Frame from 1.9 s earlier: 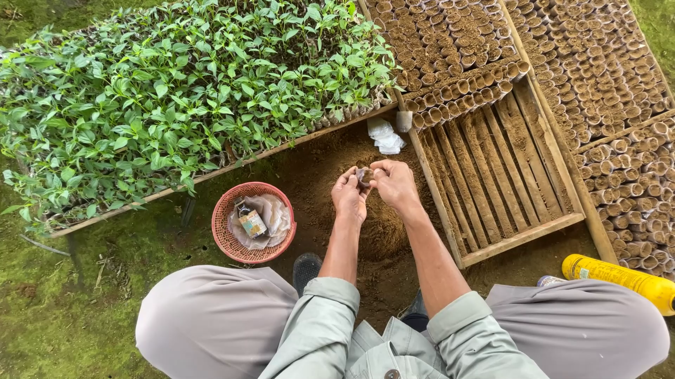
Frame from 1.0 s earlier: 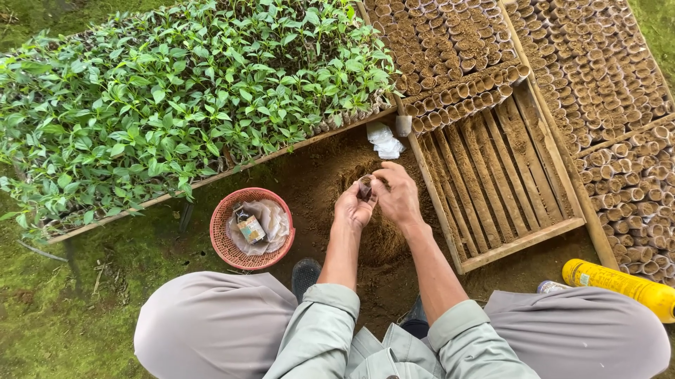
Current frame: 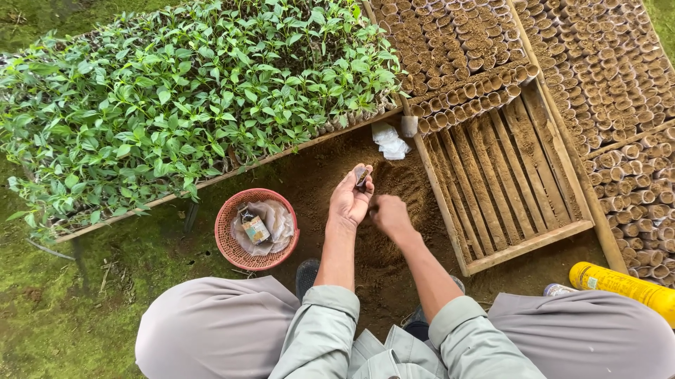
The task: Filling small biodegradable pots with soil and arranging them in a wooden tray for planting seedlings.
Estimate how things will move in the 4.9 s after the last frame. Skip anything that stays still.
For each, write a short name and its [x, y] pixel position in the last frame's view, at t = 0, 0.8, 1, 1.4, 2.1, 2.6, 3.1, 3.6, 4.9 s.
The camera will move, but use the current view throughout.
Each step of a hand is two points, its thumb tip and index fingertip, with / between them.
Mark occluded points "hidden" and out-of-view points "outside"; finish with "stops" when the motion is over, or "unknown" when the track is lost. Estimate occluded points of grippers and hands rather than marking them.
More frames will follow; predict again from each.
right hand: [372, 215]/[372, 211] [374, 171]/[370, 166] [374, 172]/[369, 167] [375, 170]/[371, 166] [375, 174]/[373, 161] [369, 183]/[365, 181] [376, 191]/[380, 170] [375, 203]/[373, 204] [376, 166]/[382, 161]

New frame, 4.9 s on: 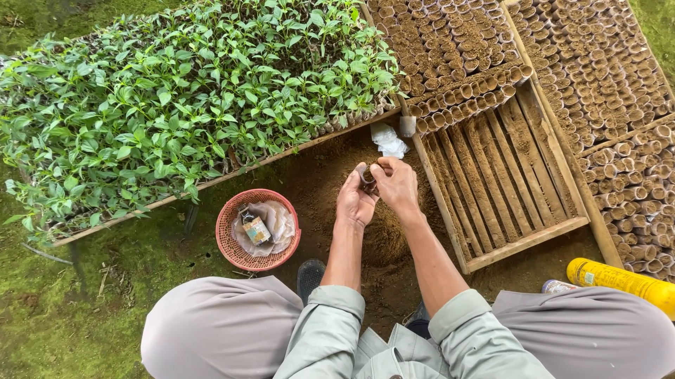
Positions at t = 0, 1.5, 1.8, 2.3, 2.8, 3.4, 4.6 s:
small soil-filled plastic seedling pot: [367, 178] [366, 176] [369, 177] [372, 178] [359, 175] [374, 181] [411, 178]
left hand: [354, 170]/[361, 163] [353, 169]/[359, 165] [352, 170]/[361, 164] [356, 170]/[366, 164] [343, 169]/[352, 168] [359, 172]/[367, 167] [391, 174]/[398, 173]
right hand: [374, 167]/[380, 162] [370, 169]/[367, 164] [379, 165]/[383, 161] [372, 169]/[381, 164] [374, 210]/[372, 210] [370, 174]/[370, 167] [404, 175]/[404, 169]

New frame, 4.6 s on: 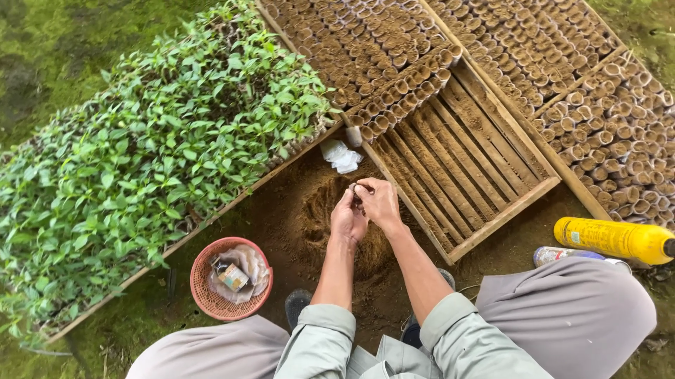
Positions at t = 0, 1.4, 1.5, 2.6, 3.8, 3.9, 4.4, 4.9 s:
small soil-filled plastic seedling pot: [356, 194] [460, 65] [459, 65] [452, 78] stops
small translucent plastic seedling pot: [353, 136] [353, 136] [353, 136] [352, 147] [341, 192] [338, 192] [345, 202] [352, 200]
left hand: [347, 189]/[353, 187] [445, 112]/[430, 112] [445, 113]/[431, 114] [341, 191]/[341, 188] [331, 196]/[326, 192] [329, 198]/[321, 193] [334, 204]/[324, 197] [348, 210]/[344, 199]
right hand: [356, 189]/[356, 183] [446, 73]/[448, 70] [446, 72]/[447, 69] [353, 148]/[360, 141] [341, 202]/[344, 198] [343, 201]/[343, 200] [344, 202]/[344, 200] [348, 198]/[347, 199]

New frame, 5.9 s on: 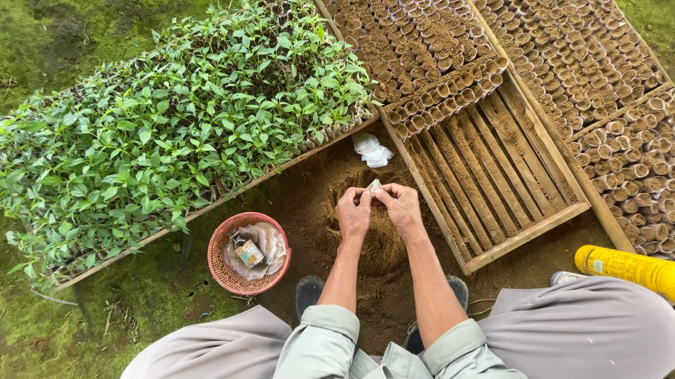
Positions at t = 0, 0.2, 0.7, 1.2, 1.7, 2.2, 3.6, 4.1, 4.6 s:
small translucent plastic seedling pot: [373, 188] [367, 191] [355, 192] [348, 189] [355, 191] [364, 189] [363, 191] [364, 199] [362, 198]
left hand: [367, 194]/[370, 193] [360, 195]/[362, 194] [348, 195]/[348, 191] [343, 190]/[341, 187] [350, 192]/[349, 189] [359, 192]/[360, 191] [358, 191]/[359, 193] [355, 190]/[364, 188] [350, 187]/[352, 184]
right hand: [374, 189]/[374, 190] [373, 196]/[373, 197] [365, 198]/[364, 198] [352, 223]/[353, 217] [360, 197]/[359, 189] [374, 193]/[372, 184] [368, 189]/[375, 179] [369, 195]/[372, 182] [360, 199]/[370, 187]

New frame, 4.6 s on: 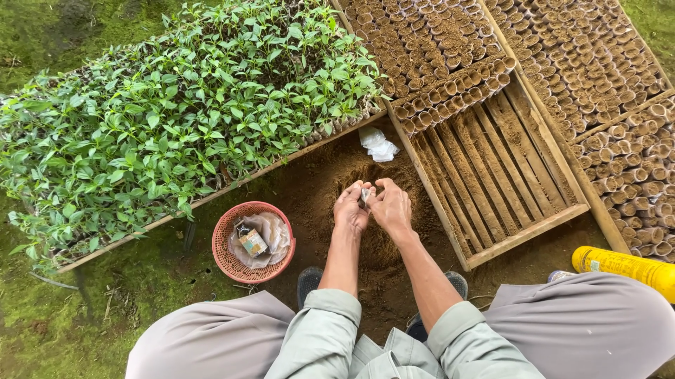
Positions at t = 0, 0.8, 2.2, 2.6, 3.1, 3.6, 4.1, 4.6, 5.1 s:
small translucent plastic seedling pot: [366, 196] [368, 193] [371, 189] [369, 187] [365, 188] [368, 184] [354, 183] stops
left hand: [355, 184]/[356, 182] [357, 191]/[364, 192] [363, 185]/[365, 181] [359, 185]/[363, 177] [358, 184]/[360, 175] [357, 181]/[362, 169] [342, 178]/[347, 167] [342, 177]/[351, 170] [345, 177]/[352, 170]
right hand: [365, 196]/[376, 186] [370, 196]/[376, 177] [371, 192]/[372, 193] [371, 191]/[372, 190] [370, 192]/[372, 191] [367, 197]/[368, 193] [365, 203]/[362, 182] [368, 215]/[365, 215] [362, 184]/[367, 183]

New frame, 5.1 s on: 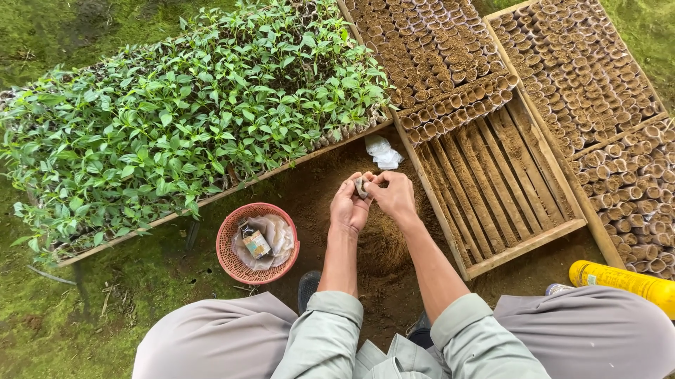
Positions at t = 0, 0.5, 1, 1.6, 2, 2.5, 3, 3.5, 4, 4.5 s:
left hand: [348, 181]/[356, 174] [356, 185]/[362, 178] [356, 182]/[362, 176] [356, 182]/[363, 176] [356, 182]/[362, 175] [356, 181]/[363, 174] [355, 185]/[362, 180] stops
right hand: [366, 188]/[370, 187] [372, 186]/[374, 188] [378, 179]/[376, 174] [380, 181]/[374, 176] [379, 183]/[372, 178] [377, 192]/[366, 181] [372, 193]/[364, 189] [376, 192]/[369, 185] [369, 196]/[366, 186] [370, 192]/[370, 184]

